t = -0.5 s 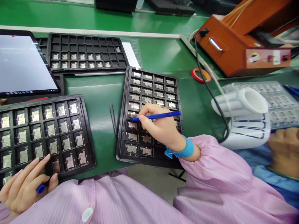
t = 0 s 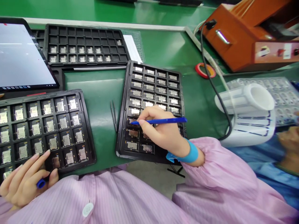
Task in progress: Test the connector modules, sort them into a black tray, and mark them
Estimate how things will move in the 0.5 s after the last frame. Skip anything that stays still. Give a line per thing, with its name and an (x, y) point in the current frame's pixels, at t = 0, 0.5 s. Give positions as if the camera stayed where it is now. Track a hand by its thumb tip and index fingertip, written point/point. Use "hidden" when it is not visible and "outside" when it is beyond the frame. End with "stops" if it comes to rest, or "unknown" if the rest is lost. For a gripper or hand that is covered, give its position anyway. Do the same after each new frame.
blue marker pen: (160, 121) (158, 133)
right hand: (141, 120)/(144, 127) (140, 131)/(143, 138)

